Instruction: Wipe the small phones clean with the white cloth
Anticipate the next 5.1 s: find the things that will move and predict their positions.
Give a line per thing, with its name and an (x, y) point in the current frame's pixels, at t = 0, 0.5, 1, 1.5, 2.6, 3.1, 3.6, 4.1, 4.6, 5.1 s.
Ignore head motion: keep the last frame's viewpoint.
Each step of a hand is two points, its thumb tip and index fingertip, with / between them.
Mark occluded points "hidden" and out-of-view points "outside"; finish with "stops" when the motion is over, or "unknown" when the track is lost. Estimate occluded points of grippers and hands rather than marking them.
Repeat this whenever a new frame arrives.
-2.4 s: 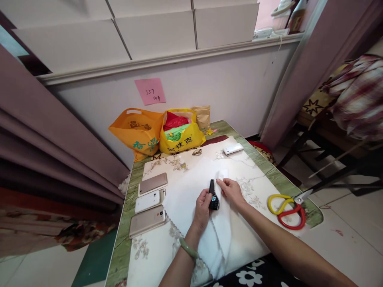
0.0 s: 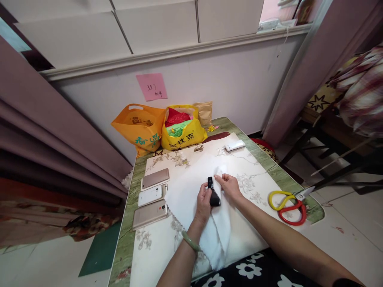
small black phone: (213, 193) (213, 192) (215, 198) (216, 196) (207, 187) (203, 183) (202, 198) stops
white cloth: (205, 209) (205, 209) (205, 209) (206, 210) (205, 211) (204, 214) (204, 214) (204, 211) (204, 210) (201, 202)
right hand: (215, 176)/(221, 184) (215, 182)/(223, 189) (214, 182)/(219, 189) (220, 189)/(219, 189) (219, 198)/(214, 192) (213, 204)/(203, 194) (206, 211)/(200, 192) (202, 233)/(196, 201) (194, 200)/(193, 184) (197, 181)/(199, 169)

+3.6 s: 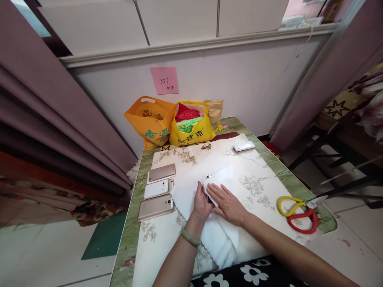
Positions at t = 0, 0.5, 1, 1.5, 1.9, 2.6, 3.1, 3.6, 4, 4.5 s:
white cloth: (211, 211) (211, 209) (211, 208) (207, 200) (209, 205) (209, 206) (211, 206) (211, 207) (214, 206) (222, 204)
left hand: (202, 181)/(211, 181) (196, 183)/(211, 185) (195, 182)/(208, 178) (194, 181)/(210, 176) (195, 183)/(207, 183) (192, 185)/(208, 182) (193, 183)/(210, 178) (196, 182)/(210, 178) (207, 185)/(210, 183) (207, 185)/(210, 182)
right hand: (212, 209)/(207, 190) (208, 230)/(203, 198) (200, 197)/(200, 181) (205, 178)/(207, 166) (204, 207)/(202, 188) (206, 222)/(207, 194) (210, 204)/(213, 182) (207, 194)/(208, 176) (242, 175)/(237, 172) (266, 170)/(263, 171)

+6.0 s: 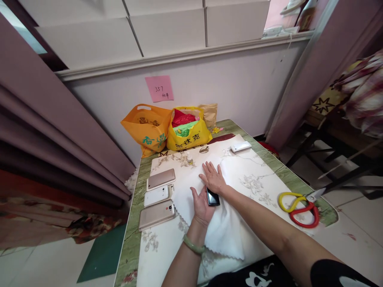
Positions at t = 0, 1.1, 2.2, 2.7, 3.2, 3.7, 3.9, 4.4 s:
white cloth: (217, 211) (216, 211) (219, 219) (214, 211) (213, 211) (216, 210) (217, 213) (216, 215)
left hand: (194, 185)/(210, 177) (192, 188)/(209, 178) (197, 187)/(210, 182) (202, 190)/(208, 181) (199, 191)/(202, 181) (193, 187)/(209, 178) (194, 187)/(209, 178) (196, 189)/(207, 184)
right hand: (201, 176)/(204, 165) (197, 180)/(199, 170) (217, 186)/(215, 183) (211, 182)/(209, 179) (200, 199)/(201, 183) (208, 182)/(211, 170) (213, 188)/(214, 175) (200, 211)/(197, 191)

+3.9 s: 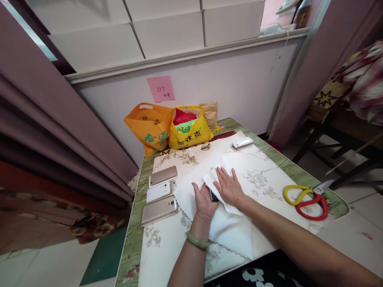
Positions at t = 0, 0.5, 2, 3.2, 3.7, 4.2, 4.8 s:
right hand: (215, 183)/(215, 170) (202, 204)/(198, 185) (199, 184)/(198, 172) (222, 182)/(222, 184) (204, 187)/(202, 178) (202, 205)/(202, 181) (196, 191)/(197, 177)

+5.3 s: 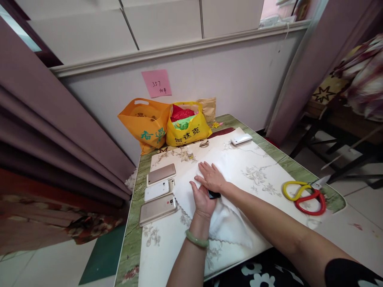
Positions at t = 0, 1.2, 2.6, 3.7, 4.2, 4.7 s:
right hand: (196, 177)/(199, 165) (195, 178)/(199, 167) (196, 174)/(199, 163) (201, 189)/(200, 176) (201, 168)/(203, 159) (210, 162)/(214, 154)

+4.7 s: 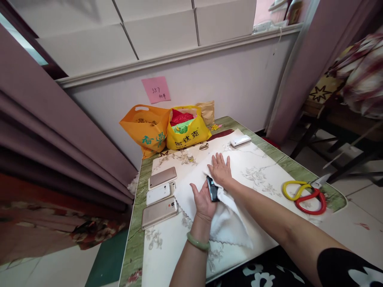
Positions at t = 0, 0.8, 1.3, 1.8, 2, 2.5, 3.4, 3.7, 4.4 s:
right hand: (210, 164)/(214, 156) (210, 188)/(208, 174) (208, 183)/(206, 173) (196, 175)/(199, 165) (198, 169)/(201, 161) (197, 187)/(198, 172) (194, 178)/(195, 167) (197, 169)/(200, 161) (217, 180)/(217, 171)

